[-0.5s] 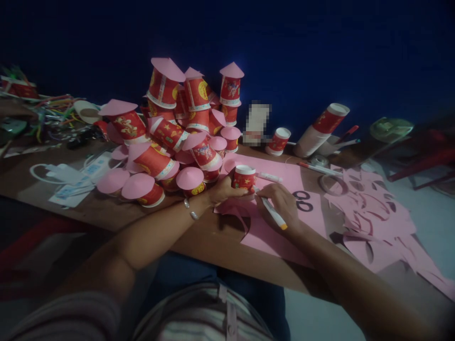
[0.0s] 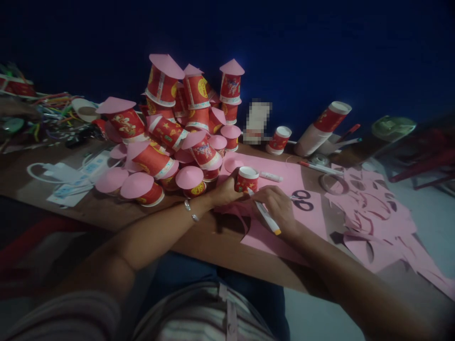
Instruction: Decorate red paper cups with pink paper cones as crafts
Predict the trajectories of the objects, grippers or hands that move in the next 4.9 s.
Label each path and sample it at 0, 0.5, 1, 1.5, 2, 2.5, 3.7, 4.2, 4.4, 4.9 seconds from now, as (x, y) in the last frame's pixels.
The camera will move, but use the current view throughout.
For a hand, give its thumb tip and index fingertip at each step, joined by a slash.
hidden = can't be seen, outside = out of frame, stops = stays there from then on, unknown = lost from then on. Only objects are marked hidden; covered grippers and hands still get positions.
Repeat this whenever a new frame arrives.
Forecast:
white marker with yellow end: (267, 217) (271, 214) (274, 210) (274, 215) (273, 213) (272, 215) (271, 219) stops
left hand: (256, 198)/(251, 175) (256, 194)/(249, 176) (256, 193)/(252, 180) (256, 193)/(252, 182) (257, 195)/(251, 179) (254, 193)/(250, 179) (254, 196)/(249, 179) (249, 188)/(249, 170) stops
right hand: (252, 201)/(249, 201) (256, 198)/(253, 198) (258, 194)/(257, 195) (258, 196)/(256, 198) (257, 195)/(254, 196) (255, 199)/(253, 201) (255, 202)/(252, 201) (255, 202)/(254, 202) (252, 205)/(251, 204) (252, 205)/(250, 205)

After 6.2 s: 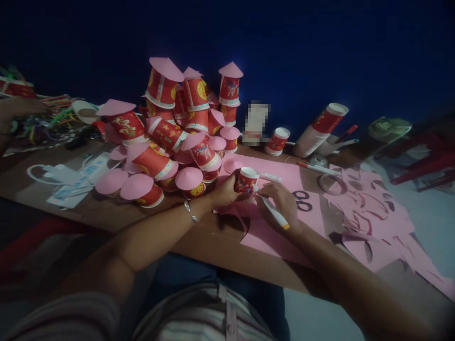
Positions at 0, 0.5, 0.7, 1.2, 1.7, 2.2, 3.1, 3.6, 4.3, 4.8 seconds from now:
white marker with yellow end: (274, 212) (268, 213) (268, 212) (275, 209) (277, 208) (274, 210) (267, 213) (265, 214) (269, 211) (272, 208)
left hand: (256, 199)/(250, 176) (257, 203)/(254, 173) (257, 203)/(253, 173) (254, 196)/(252, 178) (250, 195)/(252, 180) (249, 192)/(251, 183) (256, 203)/(251, 174) (254, 197)/(249, 176) (252, 192)/(249, 180) (250, 191)/(250, 180)
right hand: (257, 196)/(256, 196) (253, 197)/(251, 198) (254, 197)/(251, 197) (259, 192)/(257, 195) (259, 193)/(259, 192) (259, 195)/(256, 197) (253, 197)/(250, 198) (252, 200)/(247, 199) (255, 197)/(252, 197) (258, 193)/(256, 195)

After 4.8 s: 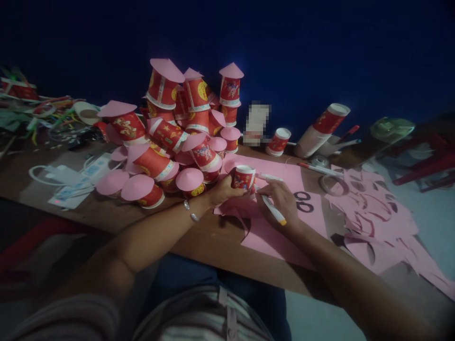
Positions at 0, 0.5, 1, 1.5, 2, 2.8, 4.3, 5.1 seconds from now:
white marker with yellow end: (273, 209) (267, 215) (269, 213) (272, 210) (274, 209) (273, 212) (271, 214) (270, 192)
right hand: (259, 194)/(257, 196) (253, 199)/(251, 200) (256, 197)/(253, 198) (259, 194)/(256, 196) (259, 193)/(257, 195) (258, 195)/(254, 197) (256, 200)/(252, 200) (260, 188)/(258, 178)

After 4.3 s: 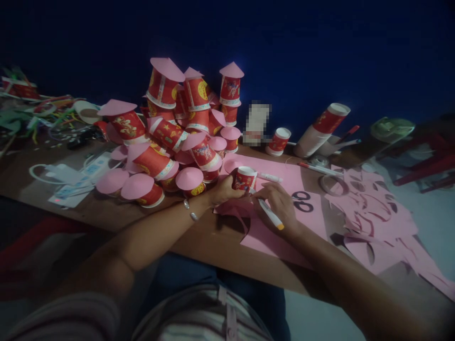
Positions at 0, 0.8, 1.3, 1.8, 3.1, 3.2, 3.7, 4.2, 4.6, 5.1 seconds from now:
red paper cup: (245, 180) (242, 179) (241, 179) (243, 184) (247, 194) stops
white marker with yellow end: (270, 213) (270, 191) (266, 192) hidden (261, 173) (261, 174) (263, 188) (281, 177) (277, 179) (269, 121)
left hand: (251, 194)/(249, 179) (248, 187)/(251, 176) (243, 181)/(250, 173) (253, 192)/(251, 179) (240, 169)/(246, 172) (242, 172)/(244, 172) (247, 182)/(246, 171) (247, 175)/(244, 173) stops
right hand: (255, 199)/(252, 200) (259, 187)/(258, 177) (255, 190)/(256, 177) unknown

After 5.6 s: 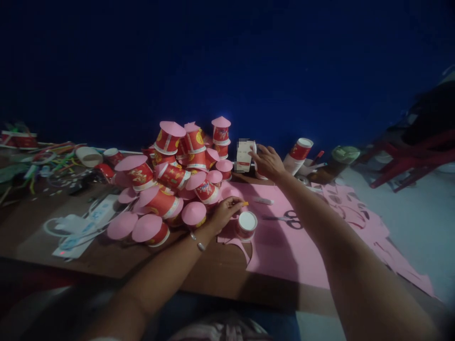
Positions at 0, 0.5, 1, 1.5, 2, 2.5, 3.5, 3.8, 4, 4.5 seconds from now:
white marker with yellow end: (255, 154) (274, 199) (265, 204) (267, 206) (262, 206) (254, 204) (261, 206) hidden hidden hidden
small yellow marker cap: (245, 204) (243, 203) (241, 203) (243, 205) (245, 209) (239, 207) (256, 205) stops
white glue tube: (263, 201) (263, 201) (263, 201) (263, 201) (263, 201) (263, 201) (264, 196) (254, 197) (252, 203) (259, 198)
right hand: (256, 162)/(249, 155) (266, 195)/(263, 198) (258, 201)/(256, 202) (259, 203)/(259, 207) (253, 207)/(252, 208) (259, 204)/(260, 199) (268, 197)/(265, 193) (258, 199)/(254, 197) (255, 205)/(250, 205) (262, 200)/(261, 198)

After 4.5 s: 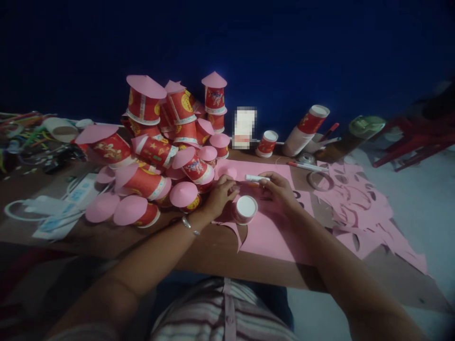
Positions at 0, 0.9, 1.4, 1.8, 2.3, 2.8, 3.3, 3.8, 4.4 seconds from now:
red paper cup: (245, 209) (245, 209) (245, 209) (245, 209) (245, 209) (245, 209) (249, 208) (248, 193) (246, 194)
white glue tube: (257, 178) (245, 186) (247, 187) (246, 185) (245, 186) (270, 173) (284, 175) (284, 185) (275, 190)
left hand: (238, 191)/(239, 189) (243, 189)/(242, 185) (244, 191)/(243, 186) (243, 188)/(239, 186) (243, 189)/(240, 185) (233, 182)/(230, 170) (256, 221)/(254, 194) (253, 206)/(250, 185) (251, 205)/(249, 185)
right hand: (260, 180)/(259, 178) (254, 183)/(253, 194) (256, 180)/(256, 199) (253, 186)/(250, 184) (254, 185)/(254, 193) (275, 167)/(270, 172) (273, 177)/(275, 175) (270, 187)/(271, 188) (262, 192)/(263, 192)

